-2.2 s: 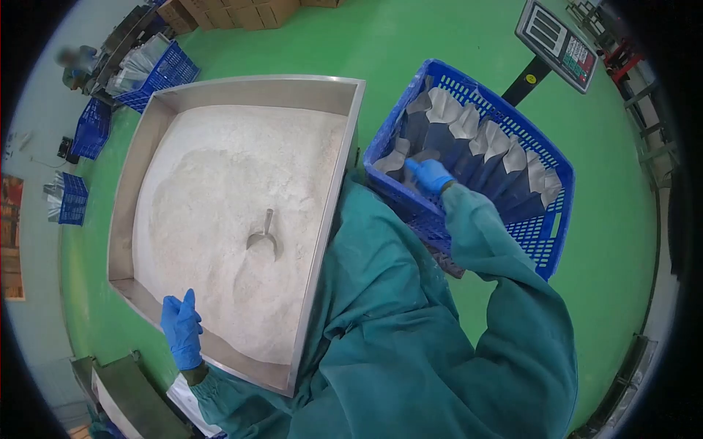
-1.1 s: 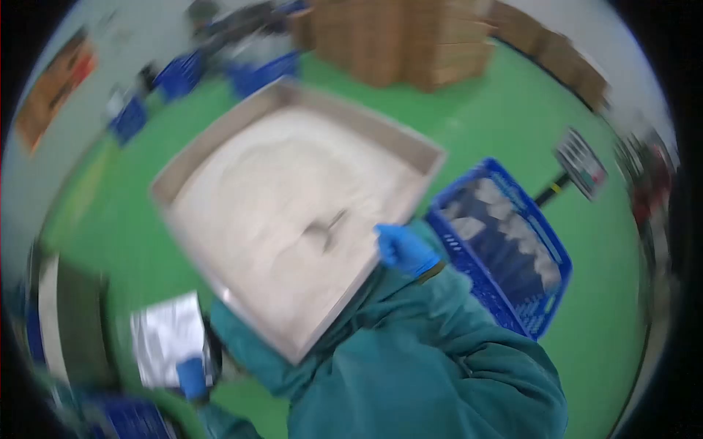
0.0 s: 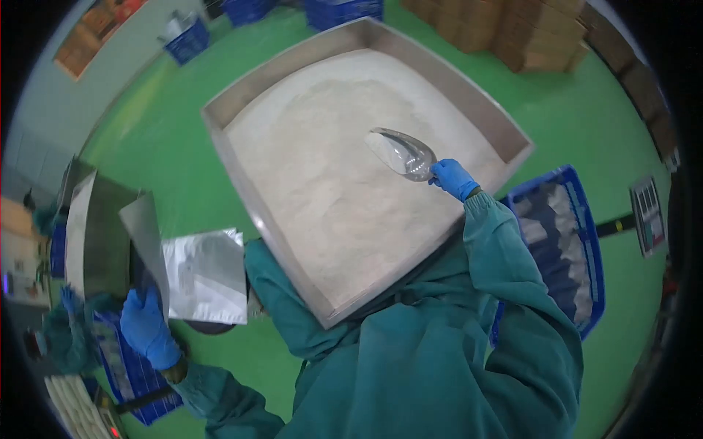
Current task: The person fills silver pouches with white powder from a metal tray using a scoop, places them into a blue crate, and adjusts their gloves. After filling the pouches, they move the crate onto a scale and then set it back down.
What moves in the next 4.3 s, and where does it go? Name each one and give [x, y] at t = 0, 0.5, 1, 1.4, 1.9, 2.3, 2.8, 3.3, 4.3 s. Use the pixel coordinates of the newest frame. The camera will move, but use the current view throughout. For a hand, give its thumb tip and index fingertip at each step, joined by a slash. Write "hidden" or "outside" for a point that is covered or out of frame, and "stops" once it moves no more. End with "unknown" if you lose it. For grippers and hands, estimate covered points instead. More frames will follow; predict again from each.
metal scoop: [404, 155] [564, 260] [565, 231] [467, 161] [400, 209] [396, 149] [412, 196] [384, 119] [396, 116]
silver foil pouch: [146, 248] [224, 207] [235, 162] [236, 123] [261, 143] [291, 180] [299, 159] [304, 164] [294, 164]
left hand: [145, 292]/[139, 294] [165, 254]/[159, 253] [184, 231]/[180, 225] [213, 189]/[210, 183] [249, 164]/[244, 154] [332, 159]/[328, 162] [281, 154]/[282, 159] [283, 153]/[285, 158] [276, 154]/[278, 161]
right hand: [433, 169]/[434, 179] [582, 279]/[582, 281] [582, 241]/[584, 244] [470, 155]/[478, 156] [406, 196]/[407, 193] [397, 140]/[405, 132] [398, 187]/[403, 186] [361, 106]/[374, 110] [372, 98]/[383, 101]

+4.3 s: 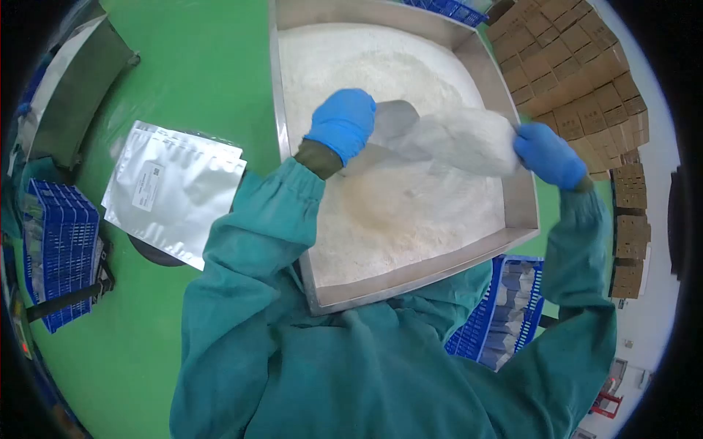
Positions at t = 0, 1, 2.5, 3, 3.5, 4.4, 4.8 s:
metal scoop: [470, 142] [391, 193] [391, 193] [391, 193] [391, 193] [442, 136] [366, 190]
silver foil pouch: [387, 132] [467, 274] [494, 309] [504, 322] [504, 322] hidden hidden
silver foil pouch: [171, 192] [171, 192] [171, 192] [171, 192] [171, 192] [175, 182] [285, 94]
left hand: [372, 106]/[362, 112] [432, 300]/[413, 300] [528, 197]/[516, 167] [529, 319]/[562, 286] unknown
right hand: [513, 142]/[513, 149] [516, 268]/[517, 281] [490, 306]/[485, 311] [540, 281]/[533, 276] unknown

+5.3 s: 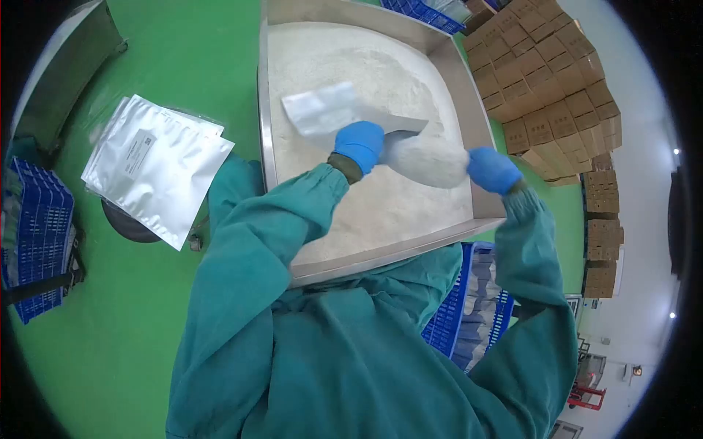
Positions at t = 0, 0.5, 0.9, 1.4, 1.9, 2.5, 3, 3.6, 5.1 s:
metal scoop: [428, 161] [417, 192] [401, 201] [465, 147] [402, 191] [433, 154] [370, 180] stops
silver foil pouch: [341, 115] [368, 127] [365, 117] [375, 123] [368, 112] [373, 121] [436, 224] [537, 243] [444, 328]
left hand: [382, 142]/[376, 141] [355, 102]/[350, 104] [352, 88]/[345, 93] [367, 97]/[363, 99] [356, 87]/[347, 91] [361, 94]/[356, 98] [388, 233]/[369, 230] [616, 193]/[614, 173] [505, 271]/[512, 252]
right hand: [465, 172]/[467, 171] [433, 186]/[436, 186] [431, 185]/[432, 192] [477, 143]/[482, 146] [431, 175]/[432, 180] [449, 129]/[460, 134] [473, 225]/[469, 229] [550, 267]/[554, 262] [453, 331]/[442, 327]

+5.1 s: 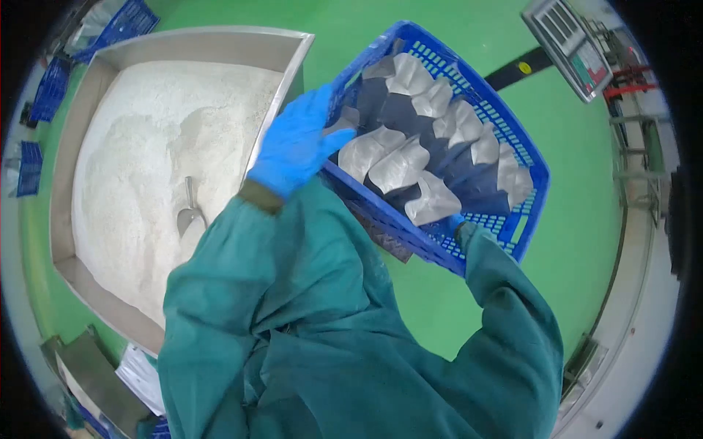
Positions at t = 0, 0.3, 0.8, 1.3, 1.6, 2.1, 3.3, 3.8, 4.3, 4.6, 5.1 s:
metal scoop: [190, 217] [190, 217] [190, 217] [190, 217] [190, 217] [195, 225] hidden hidden [203, 93] [198, 156] [193, 209]
silver foil pouch: [433, 202] [427, 207] [411, 188] [414, 185] [414, 185] [414, 185] [414, 185] hidden hidden hidden hidden
silver foil pouch: [141, 376] [141, 376] [141, 376] [141, 376] [141, 376] [155, 377] hidden hidden [81, 304] [110, 282] [92, 227]
left hand: [345, 132]/[323, 90] [344, 110]/[321, 91] [350, 119]/[319, 83] [200, 423]/[75, 394] [122, 369]/[111, 369] [171, 392]/[164, 395] unknown
right hand: [449, 190]/[432, 200] [412, 171]/[396, 182] [421, 170]/[404, 184] [214, 194]/[165, 232] [106, 323]/[103, 327] [170, 230]/[171, 217] unknown

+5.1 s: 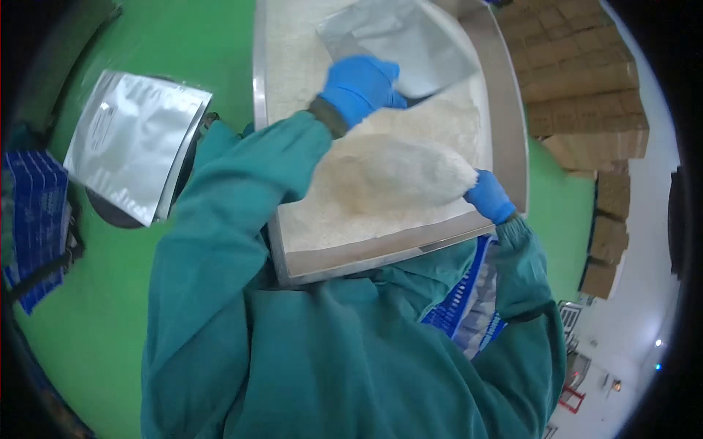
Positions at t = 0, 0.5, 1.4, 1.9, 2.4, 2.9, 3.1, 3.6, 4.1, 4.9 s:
metal scoop: [431, 176] [490, 127] [425, 115] [426, 112] [428, 109] [383, 152] stops
silver foil pouch: [401, 46] [395, 118] [361, 115] [387, 84] [378, 108] [402, 112] [506, 216] [564, 394] [571, 438] [459, 321]
left hand: [404, 96]/[389, 81] [390, 85]/[385, 84] [389, 91]/[383, 92] [373, 75]/[366, 79] [380, 80]/[375, 84] [335, 123]/[327, 113] [411, 180]/[374, 174] [570, 241]/[560, 220] [642, 273]/[637, 246] [532, 214]/[520, 199]
right hand: [463, 186]/[461, 181] [528, 142]/[534, 145] [475, 111]/[478, 114] [376, 172]/[379, 171] [479, 107]/[481, 108] [434, 105]/[435, 114] [507, 181]/[503, 202] [585, 314]/[589, 296] [565, 401]/[566, 393] [450, 309]/[445, 312]

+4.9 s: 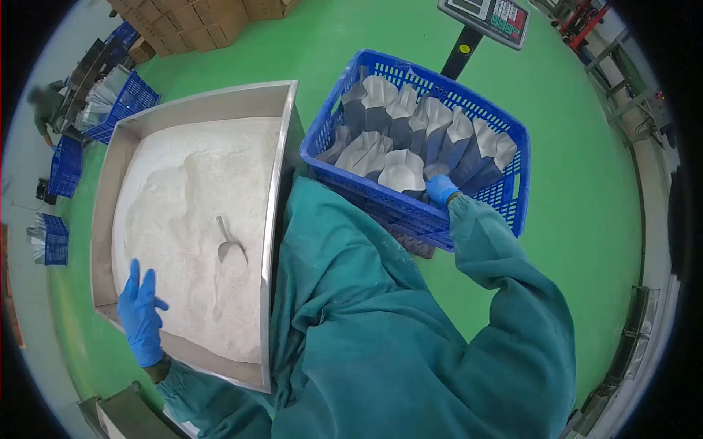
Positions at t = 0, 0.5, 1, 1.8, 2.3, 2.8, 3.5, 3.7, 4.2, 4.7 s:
silver foil pouch: [436, 178] [469, 187] [437, 179] hidden hidden hidden hidden hidden hidden hidden
left hand: [152, 274]/[152, 278] [352, 226]/[301, 167] [220, 404]/[214, 410] [226, 412]/[229, 418] [215, 420]/[206, 429] [215, 416]/[206, 417] [202, 415]/[211, 418] [209, 413]/[213, 416] [198, 410]/[202, 413] [205, 412]/[209, 418]
right hand: [422, 182]/[428, 186] [318, 163]/[264, 173] [424, 186]/[421, 184] [211, 267]/[206, 269] [189, 276]/[182, 266] [185, 271]/[188, 265] [223, 256]/[217, 241] [231, 251]/[223, 241] [226, 237]/[222, 233] [217, 248]/[220, 244]

